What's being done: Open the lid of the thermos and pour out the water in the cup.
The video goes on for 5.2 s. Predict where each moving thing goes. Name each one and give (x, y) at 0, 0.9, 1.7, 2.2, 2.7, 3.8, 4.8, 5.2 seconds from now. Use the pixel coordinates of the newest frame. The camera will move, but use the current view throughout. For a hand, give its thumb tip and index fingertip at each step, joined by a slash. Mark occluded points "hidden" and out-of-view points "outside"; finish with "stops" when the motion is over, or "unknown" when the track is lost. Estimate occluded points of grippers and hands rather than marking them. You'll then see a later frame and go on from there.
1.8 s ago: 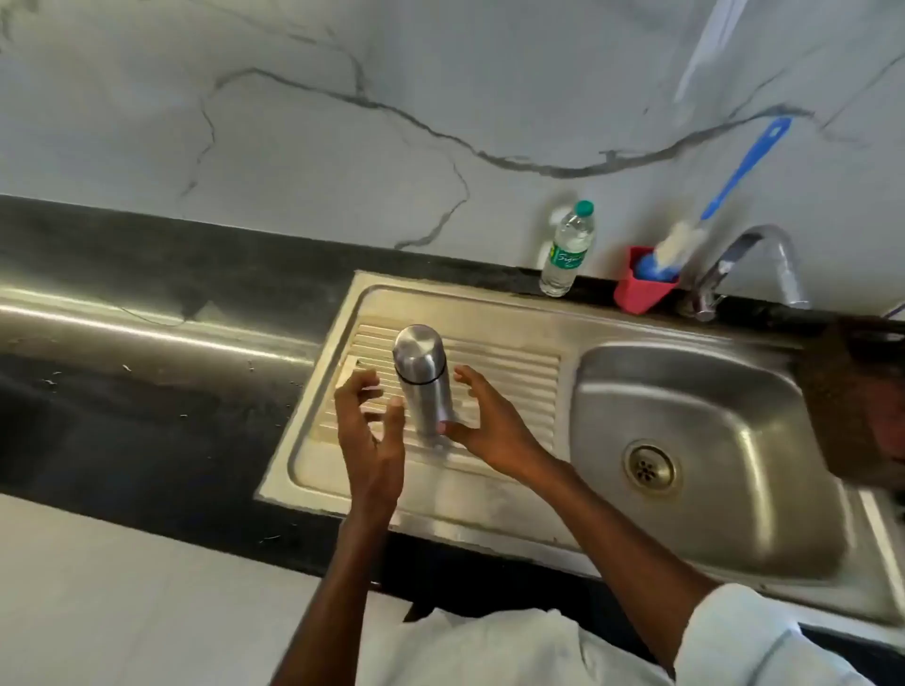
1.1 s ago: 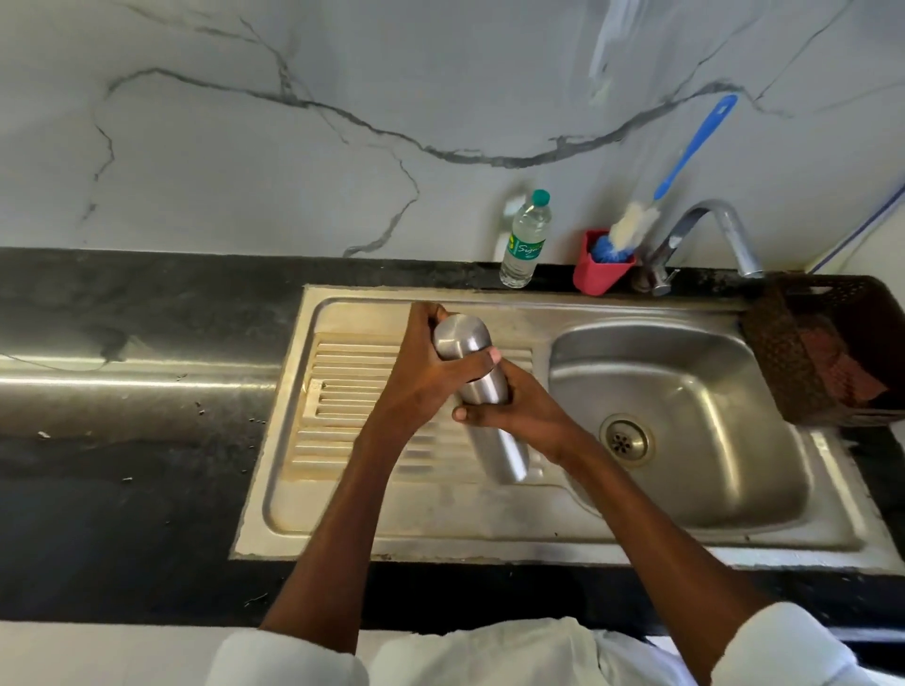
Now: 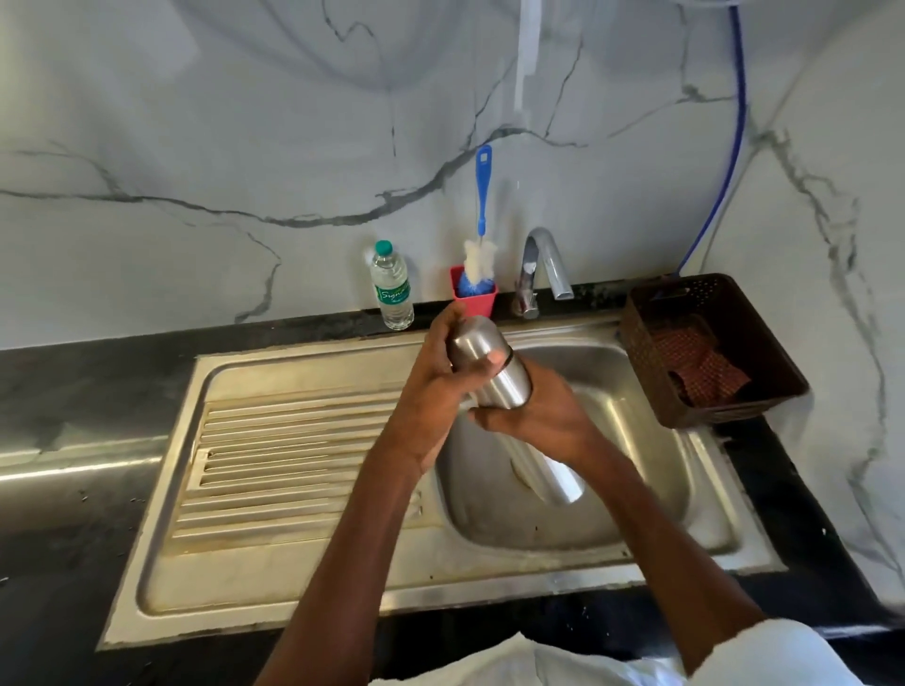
steel thermos body: (526, 431) (464, 454) (407, 487) (449, 482) (492, 445) (479, 456) (465, 469) (560, 450)
steel cup lid with black interior: (479, 348) (336, 378) (305, 503) stops
black thermos stopper: hidden (396, 402) (339, 438) (383, 403) (422, 373) (397, 402) (375, 505) (372, 506)
left hand: (505, 364)/(474, 316) (366, 351)/(360, 365) (330, 506)/(280, 482) (390, 411)/(396, 376) (457, 362)/(438, 335) (417, 424)/(410, 365) (396, 522)/(367, 485) (433, 451)/(422, 415)
right hand: (471, 416)/(483, 369) (409, 469)/(428, 415) (344, 507)/(360, 452) (393, 478)/(392, 435) (430, 445)/(442, 396) (419, 474)/(433, 419) (415, 494)/(429, 434) (511, 462)/(529, 415)

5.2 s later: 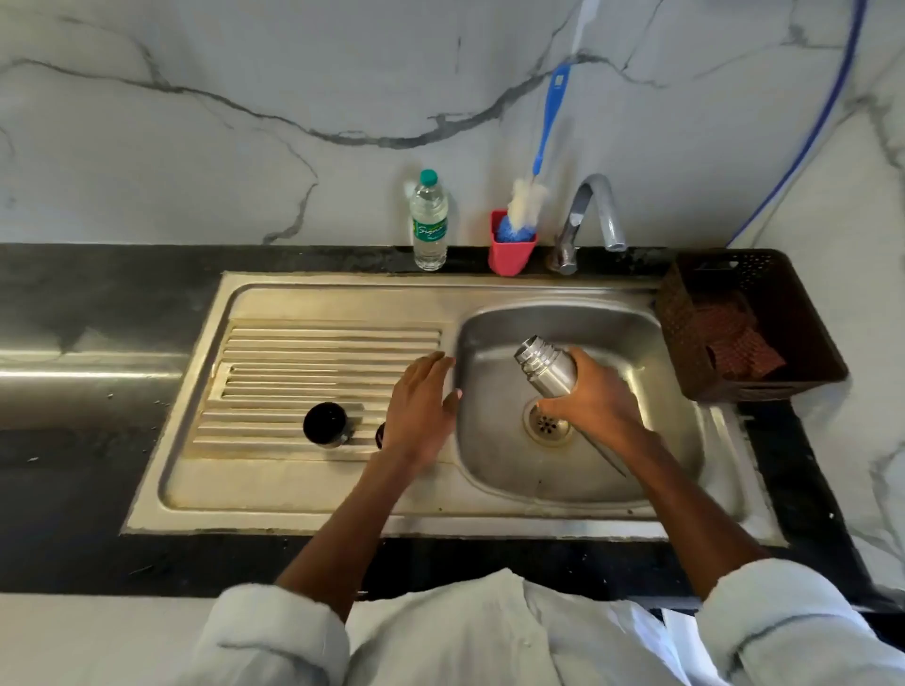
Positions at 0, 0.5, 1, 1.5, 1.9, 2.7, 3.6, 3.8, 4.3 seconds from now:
steel thermos body: (583, 406) (633, 412) (633, 403) (633, 367) (605, 376) (557, 380) (339, 299) (293, 309) (268, 320)
left hand: (457, 391)/(449, 355) (454, 415)/(446, 353) (454, 417)/(447, 354) (452, 416)/(445, 360) (484, 410)/(465, 354) (535, 380)/(512, 371) (295, 400)/(258, 359) stops
right hand: (535, 409)/(558, 368) (589, 429)/(605, 388) (583, 429)/(597, 378) (587, 386)/(591, 366) (572, 398)/(560, 366) (594, 368)/(579, 395) (308, 316)/(350, 283) (258, 330)/(306, 292) (229, 347)/(284, 302)

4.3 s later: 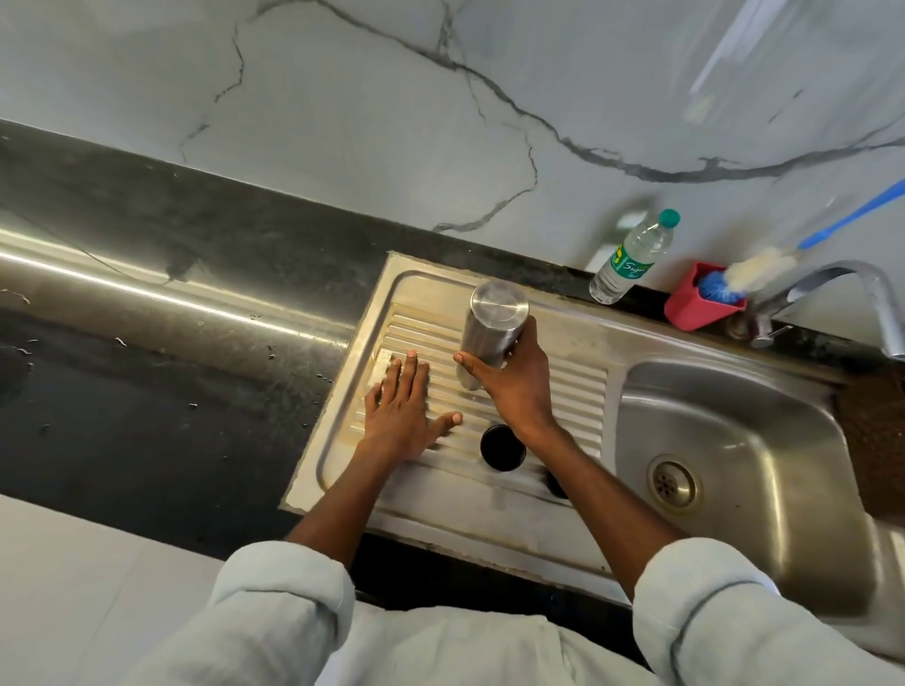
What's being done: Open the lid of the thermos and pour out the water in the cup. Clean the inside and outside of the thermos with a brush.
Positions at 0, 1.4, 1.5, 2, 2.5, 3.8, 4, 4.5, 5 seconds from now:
blue and white bottle brush: (803, 245) (803, 245) (803, 245) (803, 245) (823, 225) outside outside (827, 244) outside
left hand: (462, 410)/(421, 359) (635, 404)/(627, 365) (624, 414)/(622, 369) (690, 353)/(681, 309) (742, 313)/(722, 268) (711, 311)/(706, 267) (710, 310)/(707, 267) (713, 308)/(704, 270) (701, 311)/(689, 283)
right hand: (451, 355)/(505, 317) (773, 392)/(773, 386) (801, 396)/(793, 389) (811, 318)/(804, 316) (898, 221)/(870, 218) outside outside (855, 230)/(852, 236) outside

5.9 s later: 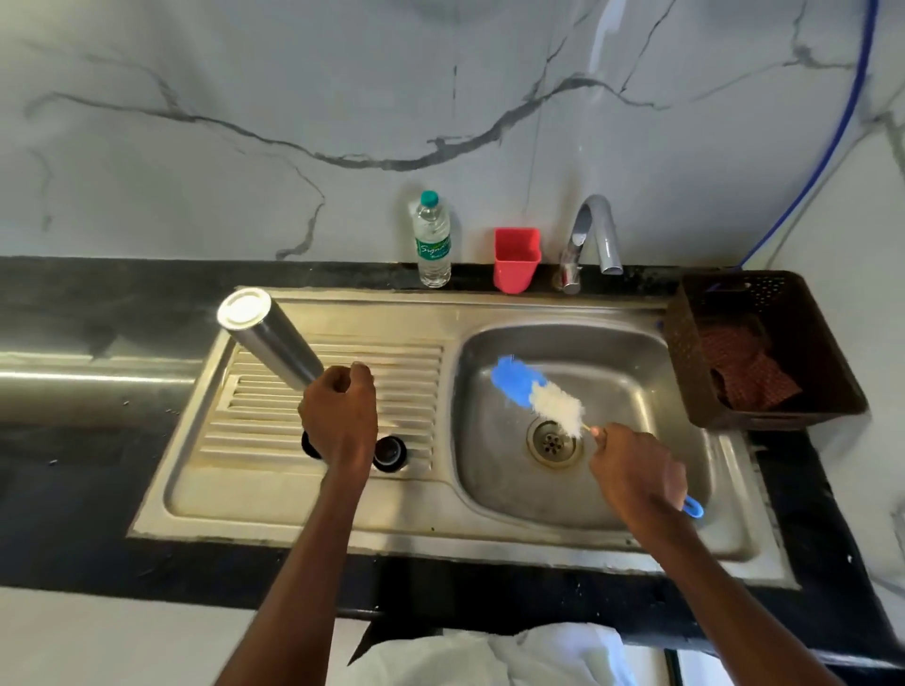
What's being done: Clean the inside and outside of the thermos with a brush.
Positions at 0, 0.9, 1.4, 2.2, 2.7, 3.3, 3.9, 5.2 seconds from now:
steel thermos body: (274, 339) (282, 311) (405, 287) (438, 321) (443, 336) (425, 312) (410, 303) (400, 312)
blue and white bottle brush: (590, 430) (563, 452) (599, 431) (582, 395) (504, 379) (473, 371) (466, 351) (462, 350)
left hand: (355, 370)/(366, 390) (318, 324)/(281, 320) (411, 266)/(413, 283) (450, 302)/(445, 322) (447, 319)/(442, 337) (436, 291)/(440, 308) (417, 284)/(424, 300) (404, 289)/(410, 312)
right hand: (602, 426)/(607, 439) (562, 460)/(565, 480) (606, 438)/(597, 435) (590, 394)/(592, 413) (509, 383)/(507, 402) (507, 393)/(502, 410) (496, 382)/(503, 389) (496, 378)/(503, 374)

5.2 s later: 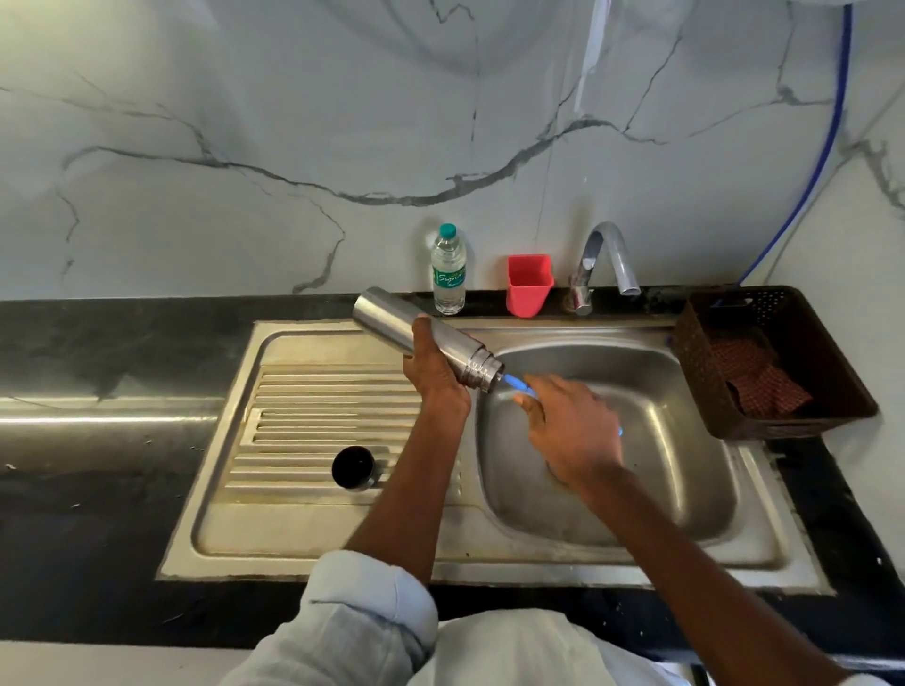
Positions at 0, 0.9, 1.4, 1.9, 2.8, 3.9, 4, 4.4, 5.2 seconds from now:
steel thermos body: (427, 338) (434, 333) (440, 347) (401, 333) (418, 338) (411, 342) (410, 348) (432, 345) (403, 326)
blue and white bottle brush: (492, 372) (499, 374) (500, 378) (517, 395) (510, 390) (514, 392) (519, 398) (494, 390) (493, 385)
left hand: (434, 316)/(435, 338) (441, 308)/(443, 328) (442, 321)/(456, 334) (410, 311)/(414, 327) (427, 315)/(431, 332) (421, 320)/(426, 336) (415, 325)/(432, 335) (436, 322)/(445, 338) (411, 307)/(420, 320)
right hand: (528, 397)/(533, 394) (530, 397)/(537, 399) (520, 383)/(526, 388) (535, 395)/(542, 425) (529, 395)/(534, 420) (533, 400)/(536, 412) (534, 405)/(533, 422) (515, 394)/(513, 418) (520, 393)/(527, 411)

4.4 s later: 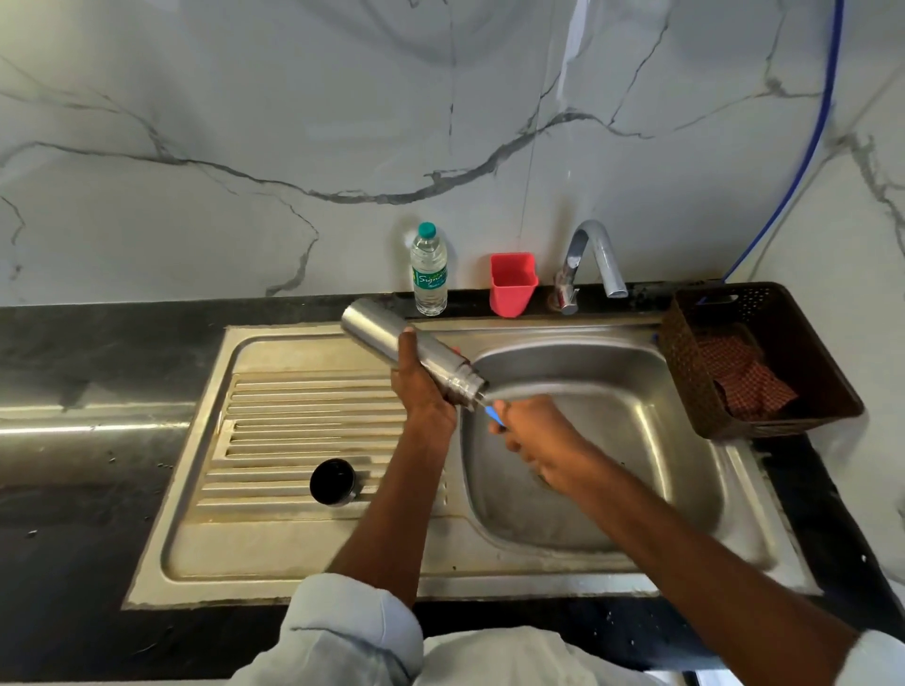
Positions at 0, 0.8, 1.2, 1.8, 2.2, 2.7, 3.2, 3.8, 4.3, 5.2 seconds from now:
steel thermos body: (413, 352) (381, 333) (396, 344) (404, 349) (398, 346) (416, 334) (397, 327) (415, 334) (415, 339) (352, 290)
blue and white bottle brush: (478, 399) (477, 395) (475, 384) (469, 377) (463, 378) (481, 372) (491, 401) (489, 385) (506, 394) (611, 447)
left hand: (416, 328)/(427, 343) (389, 313)/(400, 325) (399, 320)/(416, 331) (406, 322)/(420, 336) (404, 320)/(416, 336) (417, 317)/(425, 319) (399, 303)/(407, 320) (418, 307)/(424, 325) (418, 312)/(423, 329) (372, 267)/(342, 289)
right hand: (501, 403)/(499, 429) (505, 403)/(513, 422) (501, 395)/(514, 408) (513, 406)/(513, 401) (509, 408)/(508, 404) (517, 400)/(523, 401) (519, 423)/(507, 434) (502, 394)/(504, 401) (527, 395)/(523, 411) (629, 452)/(637, 480)

